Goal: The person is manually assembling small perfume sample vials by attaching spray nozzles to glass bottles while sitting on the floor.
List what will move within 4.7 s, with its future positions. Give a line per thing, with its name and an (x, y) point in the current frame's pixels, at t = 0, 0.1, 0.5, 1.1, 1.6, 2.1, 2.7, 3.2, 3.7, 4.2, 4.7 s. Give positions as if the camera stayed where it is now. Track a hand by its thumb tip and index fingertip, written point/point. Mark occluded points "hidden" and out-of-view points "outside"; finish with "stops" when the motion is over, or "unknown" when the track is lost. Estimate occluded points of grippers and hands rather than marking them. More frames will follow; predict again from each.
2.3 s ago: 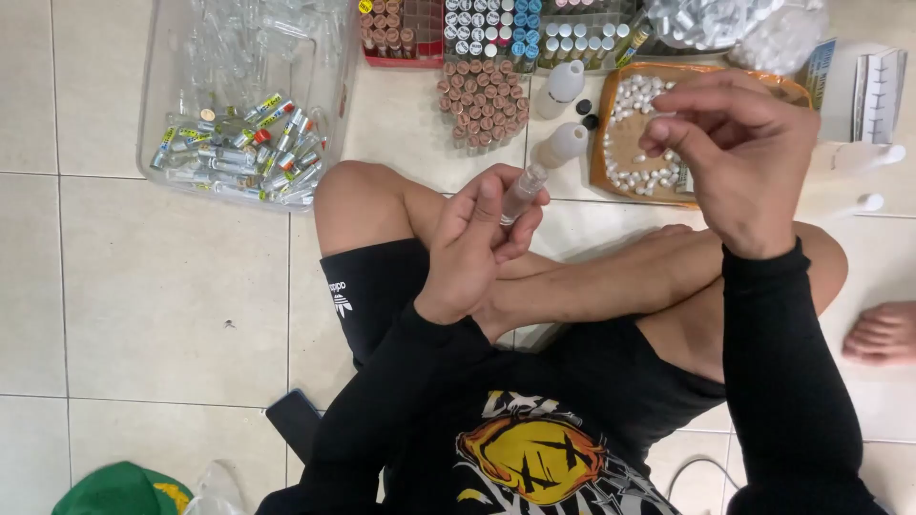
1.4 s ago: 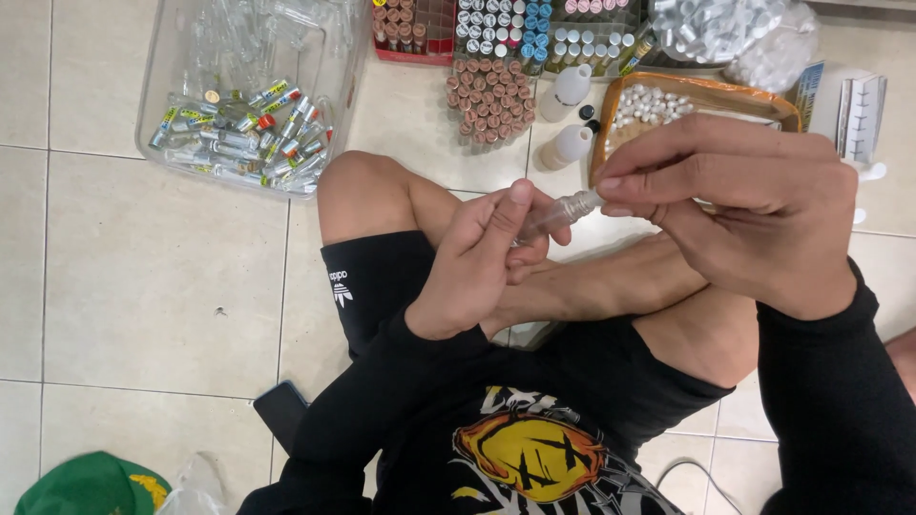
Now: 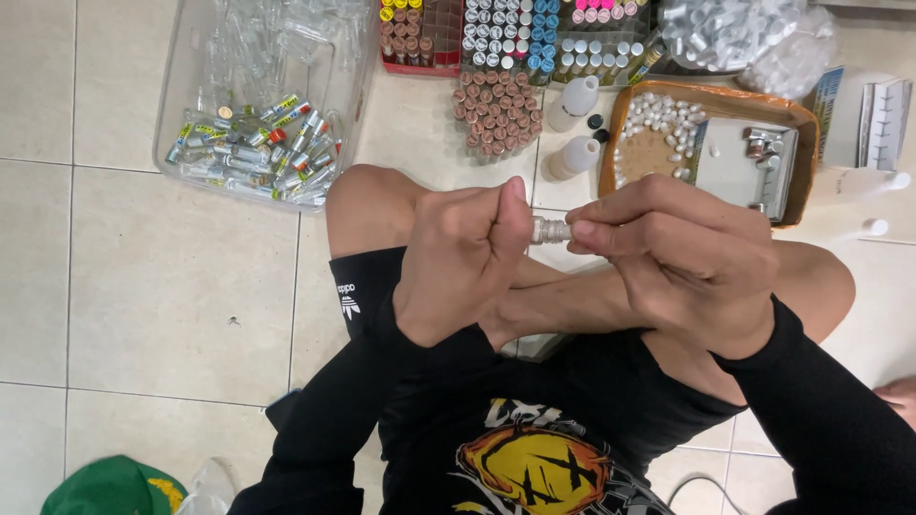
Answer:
small clear glass vial: (535, 229) (534, 227) (534, 211) (538, 168) (488, 153) (485, 160) (506, 180) (518, 181) (515, 185) (518, 180) (531, 190)
small white nozzle plug: (564, 230) (561, 226) (555, 209) (558, 164) (502, 152) (496, 159) (522, 180) (534, 182) (538, 180) (543, 178) (549, 190)
shiny silver cap: (756, 209) (756, 209) (756, 209) (756, 209) (754, 208) (686, 202) (573, 193) (556, 182) (550, 186) (602, 180) hidden
left hand: (521, 189)/(488, 245) (518, 184)/(484, 241) (517, 169)/(484, 225) (532, 135)/(538, 182) (478, 136)/(481, 150) (478, 142)/(482, 153) (499, 168)/(504, 174) (518, 174)/(519, 169) (533, 192)/(529, 174) (523, 180)/(524, 171) (529, 189)/(533, 185)
right hand: (583, 222)/(593, 248) (575, 220)/(595, 248) (575, 197)/(576, 222) (562, 168)/(562, 140) (741, 202)/(747, 196) (750, 199)/(750, 196) (569, 202)/(577, 177) (554, 190)/(561, 171) (552, 192)/(556, 178) (606, 177)/(598, 174) (562, 179)/(560, 181)

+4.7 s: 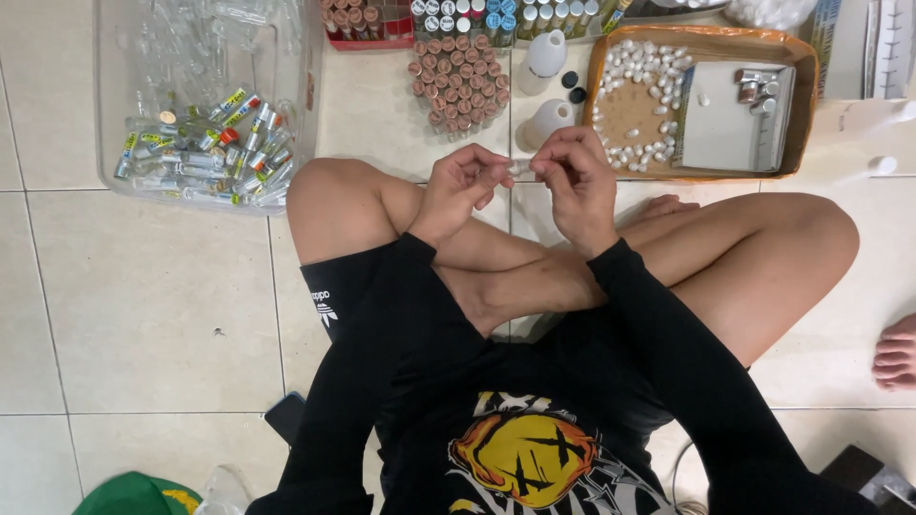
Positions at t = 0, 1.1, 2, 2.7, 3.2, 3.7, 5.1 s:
small white nozzle plug: (525, 167) (525, 175) (528, 174) (522, 170) (522, 173) (524, 174) (517, 187)
shiny silver cap: hidden hidden hidden (610, 163) (564, 184) hidden hidden
left hand: (504, 168)/(508, 163) (507, 179)/(505, 161) (506, 179)/(503, 164) (503, 175)/(500, 162) (504, 179)/(499, 164) (504, 179)/(499, 165) (484, 156)/(507, 168)
right hand: (538, 155)/(536, 157) (536, 169)/(535, 168) (535, 164)/(535, 165) (578, 147)/(585, 123) (527, 177)/(522, 169) (534, 169)/(529, 166) (510, 167)/(510, 167)

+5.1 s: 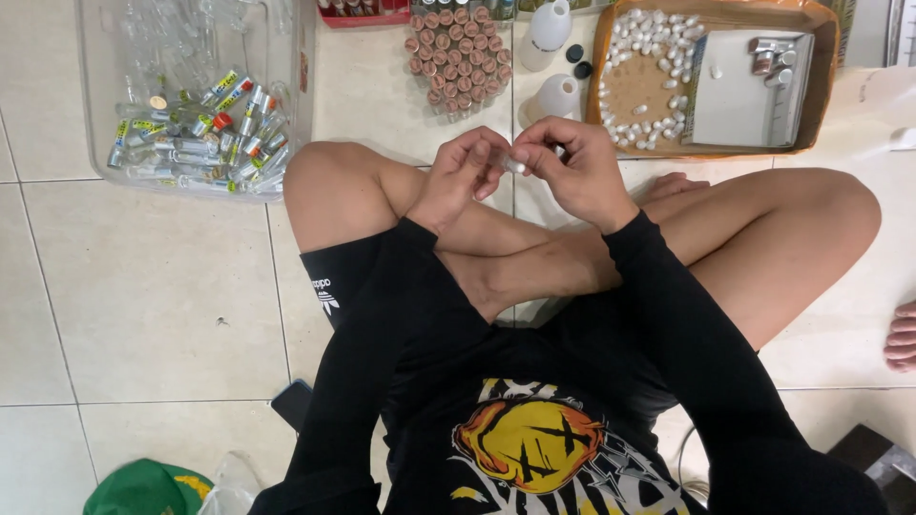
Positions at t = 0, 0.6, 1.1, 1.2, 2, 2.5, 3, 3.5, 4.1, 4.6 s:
small white nozzle plug: (520, 167) (517, 155) stops
shiny silver cap: hidden (563, 161) (566, 166) (564, 170) hidden hidden hidden (565, 179) (564, 179) (590, 157)
right hand: (512, 147)/(512, 147) (522, 155)/(522, 143) (523, 151)/(528, 131) (518, 154)/(529, 134) (525, 143)/(525, 144) (531, 143)/(524, 143) (531, 139)/(522, 146) (514, 152)/(521, 150) (517, 149)/(522, 150) (554, 131)/(550, 141)

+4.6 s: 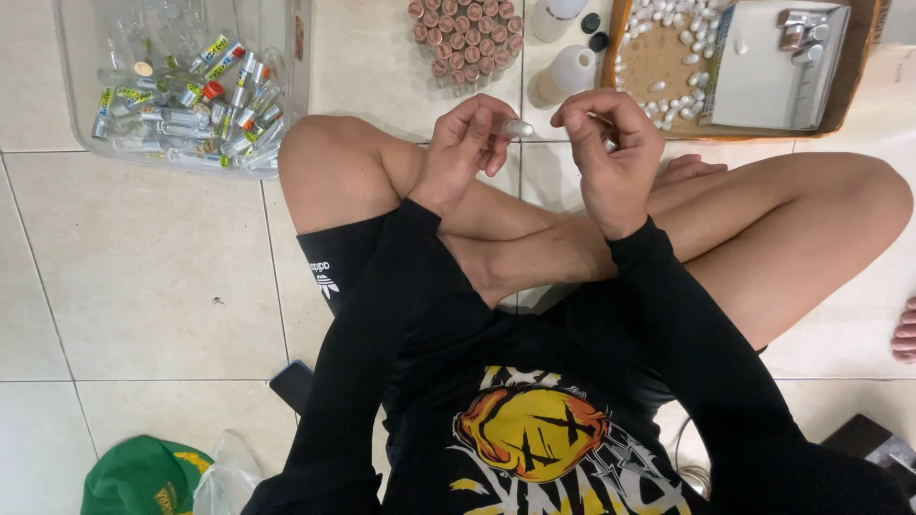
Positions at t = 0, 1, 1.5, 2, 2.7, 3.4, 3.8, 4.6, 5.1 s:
small white nozzle plug: (525, 130) (525, 136) (526, 134) (521, 131) (517, 131) (513, 121) (530, 115) (526, 108) (524, 103)
shiny silver cap: (608, 139) (585, 149) (590, 144) (581, 149) (616, 137) (608, 100) (571, 105) (537, 126) (584, 107)
left hand: (487, 110)/(513, 123) (493, 108)/(515, 126) (490, 107)/(515, 125) (488, 107)/(513, 120) (482, 103)/(511, 117) (477, 102)/(504, 110) (490, 105)/(509, 111) (508, 116)/(518, 108) (485, 105)/(501, 100)
right hand: (570, 109)/(565, 120) (527, 137)/(530, 132) (542, 124)/(532, 118) (525, 128)/(531, 131) (561, 111)/(583, 98) (585, 101)/(590, 70) (566, 111)/(555, 88) (540, 135)/(556, 93) (596, 97)/(591, 97)

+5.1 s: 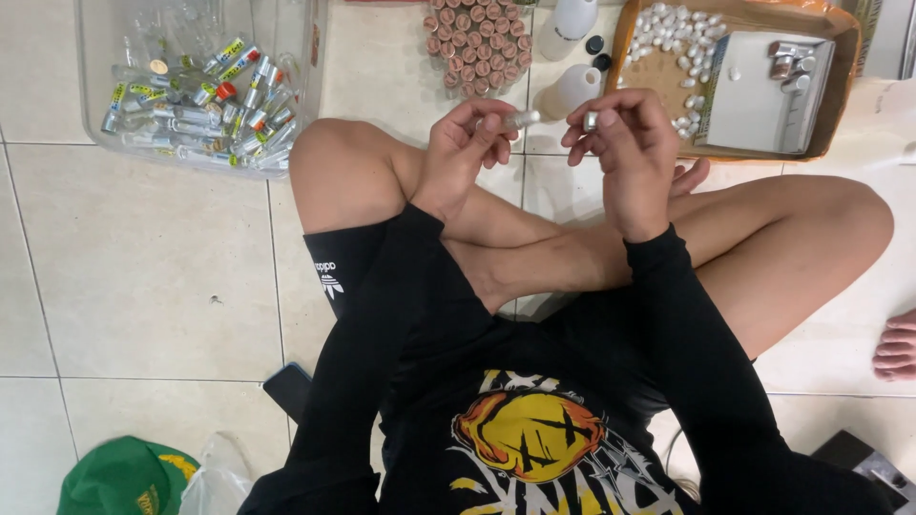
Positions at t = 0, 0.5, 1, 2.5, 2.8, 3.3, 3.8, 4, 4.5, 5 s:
small clear glass vial: (508, 122) (488, 146) (398, 265) (463, 217) (458, 248) (461, 280) (499, 249) (502, 246) (514, 240) (514, 229)
small white nozzle plug: (532, 116) (523, 125) (372, 277) (446, 211) (464, 227) (474, 250) (525, 239) hidden hidden hidden
shiny silver cap: (591, 122) hidden hidden (481, 235) (556, 178) (582, 193) (557, 228) (533, 240) (532, 238) (542, 220)
left hand: (496, 116)/(510, 112) (454, 173)/(442, 139) (347, 235)/(332, 237) (466, 228)/(480, 207) (473, 256)/(476, 188) (427, 255)/(453, 242) (479, 212)/(477, 204) (490, 204)/(482, 207) (517, 191)/(500, 195) (517, 187)/(504, 189)
right hand: (603, 112)/(598, 112) (493, 144)/(475, 125) (387, 280)/(380, 259) (498, 221)/(483, 191) (569, 165)/(573, 145) (582, 211)/(616, 160) (557, 239)/(573, 212) (535, 256)/(549, 227) (561, 251)/(537, 230) (551, 237)/(556, 211)

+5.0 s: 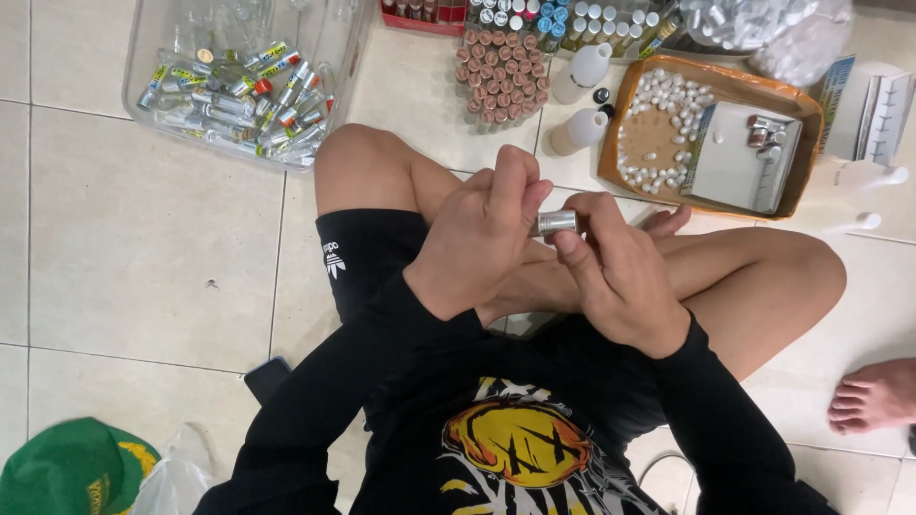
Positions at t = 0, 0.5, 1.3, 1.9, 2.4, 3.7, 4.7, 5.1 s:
small clear glass vial: (534, 225) (545, 220) (559, 213) (678, 186) (612, 198) (575, 217) (725, 175) (676, 183)
shiny silver cap: (558, 222) (578, 249) (575, 204) (622, 197) (668, 190) (611, 192) (801, 154) (740, 147)
left hand: (542, 187)/(528, 189) (592, 214)/(576, 206) (558, 181)/(547, 166) (458, 121)/(486, 87) (600, 143)/(625, 78) (534, 160)/(511, 51) (472, 104)/(440, 21) (483, 95)/(443, 6)
right hand: (564, 237)/(568, 219) (595, 238)/(579, 245) (583, 204)/(584, 212) (750, 158)/(713, 168) (621, 181)/(643, 171) (574, 197)/(582, 131) (750, 140)/(767, 90) (682, 141)/(693, 84)

